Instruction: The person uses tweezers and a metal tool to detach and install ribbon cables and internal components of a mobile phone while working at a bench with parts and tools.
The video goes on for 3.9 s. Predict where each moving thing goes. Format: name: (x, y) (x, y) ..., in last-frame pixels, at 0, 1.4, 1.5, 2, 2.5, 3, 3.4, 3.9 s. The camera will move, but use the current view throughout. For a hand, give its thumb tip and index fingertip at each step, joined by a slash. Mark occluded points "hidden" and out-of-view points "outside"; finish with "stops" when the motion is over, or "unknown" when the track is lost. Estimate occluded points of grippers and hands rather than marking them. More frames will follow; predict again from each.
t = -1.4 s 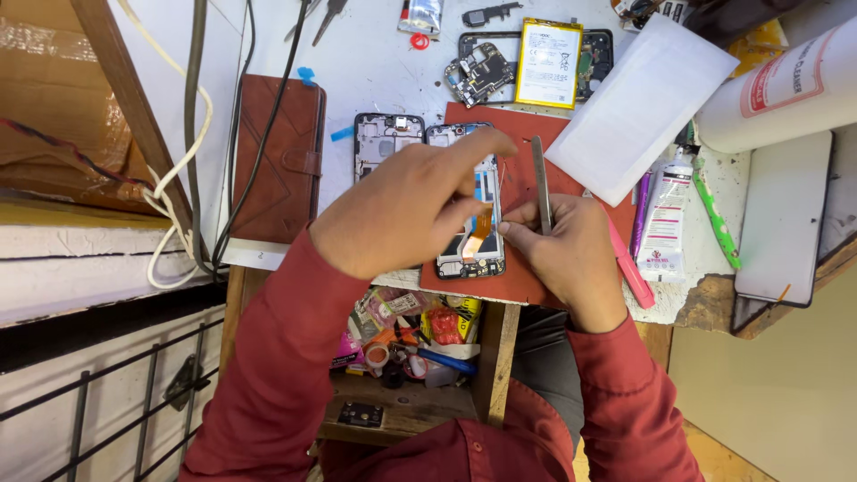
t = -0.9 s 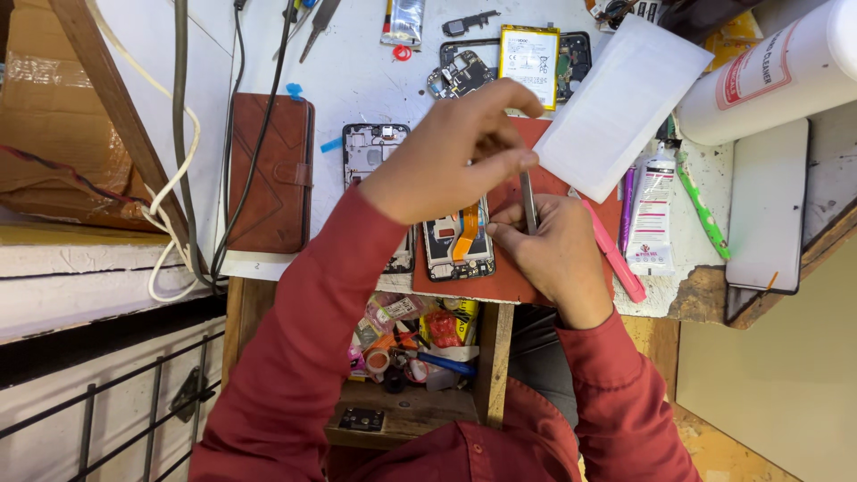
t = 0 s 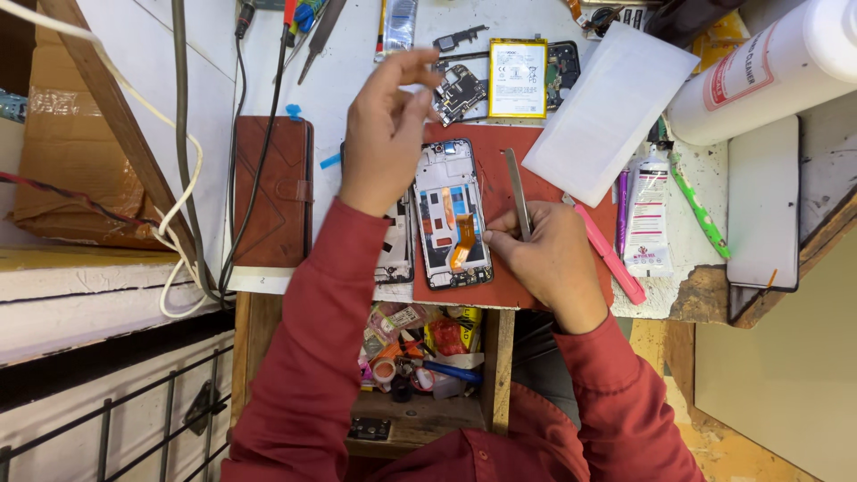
metal tweezers: (518, 198) (516, 196) (516, 195) (516, 196) (512, 185) (509, 166) (502, 155) (498, 142)
left hand: (435, 105)/(444, 72) (472, 174)/(476, 161) (468, 177)/(475, 147) (481, 188)/(479, 125) (474, 173)/(473, 111) (467, 175)/(469, 116) (462, 171)/(461, 113) (461, 173)/(460, 115)
right hand: (487, 235)/(495, 236) (486, 233)/(494, 234) (487, 233)/(494, 234) (484, 235)/(491, 234) (485, 224)/(494, 226) (480, 204)/(488, 203) (474, 191)/(484, 193) (469, 177)/(481, 182)

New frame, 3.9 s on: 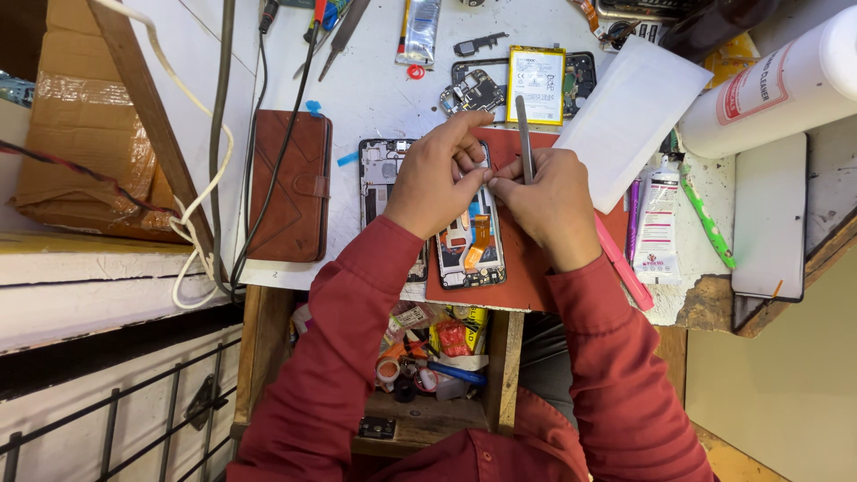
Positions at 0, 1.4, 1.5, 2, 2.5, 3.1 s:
metal tweezers: (525, 147) (574, 269) (573, 268) (566, 274) (567, 309) (627, 300)
left hand: (487, 176)/(491, 119) (505, 190)/(499, 124) (506, 189)/(499, 122) (505, 190)/(502, 118) (507, 186)/(504, 117) (472, 177)/(470, 169)
right hand: (495, 180)/(505, 186) (532, 244)/(542, 232) (529, 244)/(539, 231) (526, 248)/(536, 239) (533, 278)/(544, 269) (620, 322)/(663, 323)

